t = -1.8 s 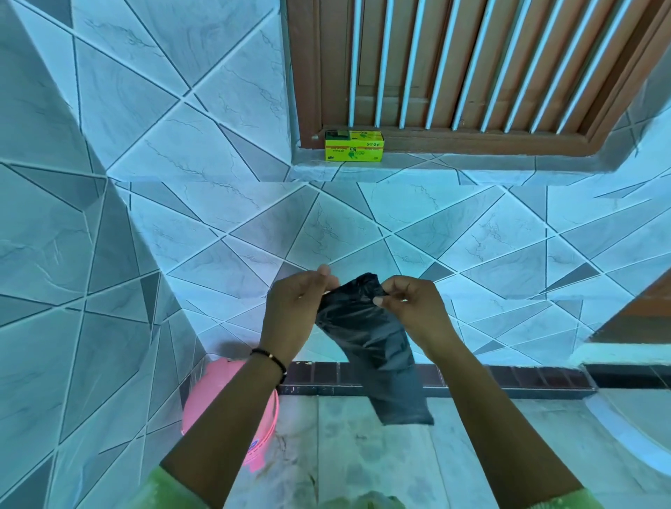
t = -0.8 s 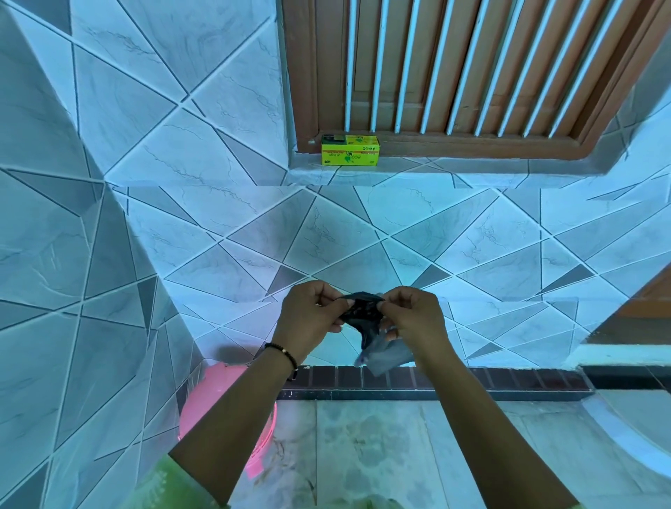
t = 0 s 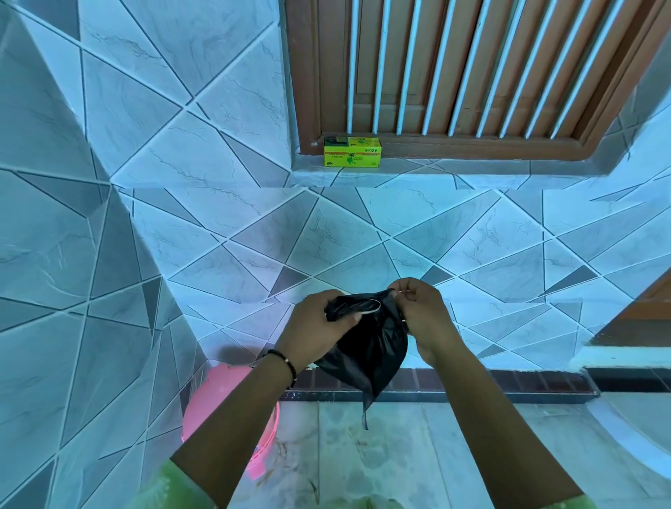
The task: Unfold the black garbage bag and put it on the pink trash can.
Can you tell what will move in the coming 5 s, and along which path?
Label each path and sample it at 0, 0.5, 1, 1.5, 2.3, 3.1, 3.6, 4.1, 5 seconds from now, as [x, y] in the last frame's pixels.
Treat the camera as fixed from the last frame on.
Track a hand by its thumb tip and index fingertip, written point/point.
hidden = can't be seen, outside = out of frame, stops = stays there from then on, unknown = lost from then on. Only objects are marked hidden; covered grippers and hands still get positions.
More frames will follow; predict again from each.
black garbage bag: [367, 344] [360, 346] [376, 334] [375, 334] [365, 350] [365, 371] [356, 358] [357, 371] [379, 323]
left hand: [361, 311]/[356, 309] [341, 303]/[334, 301] [309, 297]/[311, 301] [324, 289]/[303, 271] [359, 303]/[362, 308] [379, 323]/[370, 323] [368, 314]/[368, 314] [360, 311]/[357, 319] [308, 300]/[319, 297]
right hand: [390, 292]/[386, 293] [401, 316]/[392, 317] [435, 279]/[420, 278] [431, 267]/[421, 274] [400, 300]/[405, 288] [367, 300]/[379, 315] [370, 304]/[377, 312] [378, 315]/[387, 318] [429, 285]/[426, 279]

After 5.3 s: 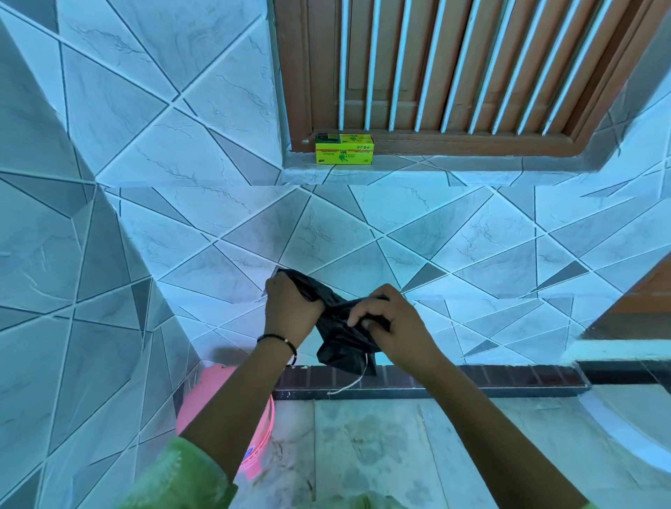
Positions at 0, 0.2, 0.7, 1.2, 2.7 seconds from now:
black garbage bag: [341, 329] [343, 317] [352, 313] [341, 322] [376, 328]
left hand: [325, 302]/[315, 292] [305, 319]/[299, 277] [255, 325]/[271, 284] [289, 335]/[266, 273] [316, 325]/[304, 292]
right hand: [366, 322]/[347, 322] [389, 326]/[364, 313] [452, 310]/[424, 291] [406, 330]/[400, 305] [458, 299]/[443, 288]

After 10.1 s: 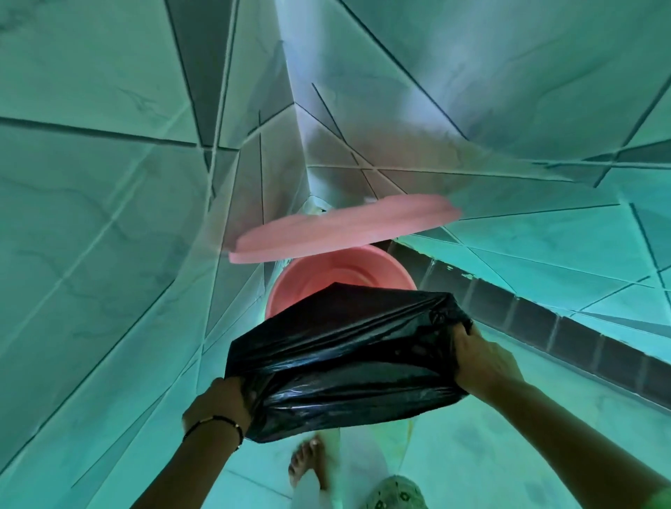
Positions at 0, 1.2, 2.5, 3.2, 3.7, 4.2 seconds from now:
black garbage bag: [348, 359] [352, 316] [349, 325] [348, 319] [346, 330] [351, 345]
left hand: [256, 393]/[239, 384] [288, 272]/[286, 273] [264, 361]/[262, 353] [301, 398]/[306, 404] [281, 357]/[262, 344] [237, 246]/[250, 217]
right hand: [449, 359]/[451, 321] [401, 248]/[396, 237] [433, 355]/[427, 334] [401, 387]/[398, 391] [445, 328]/[443, 319] [482, 206]/[448, 197]

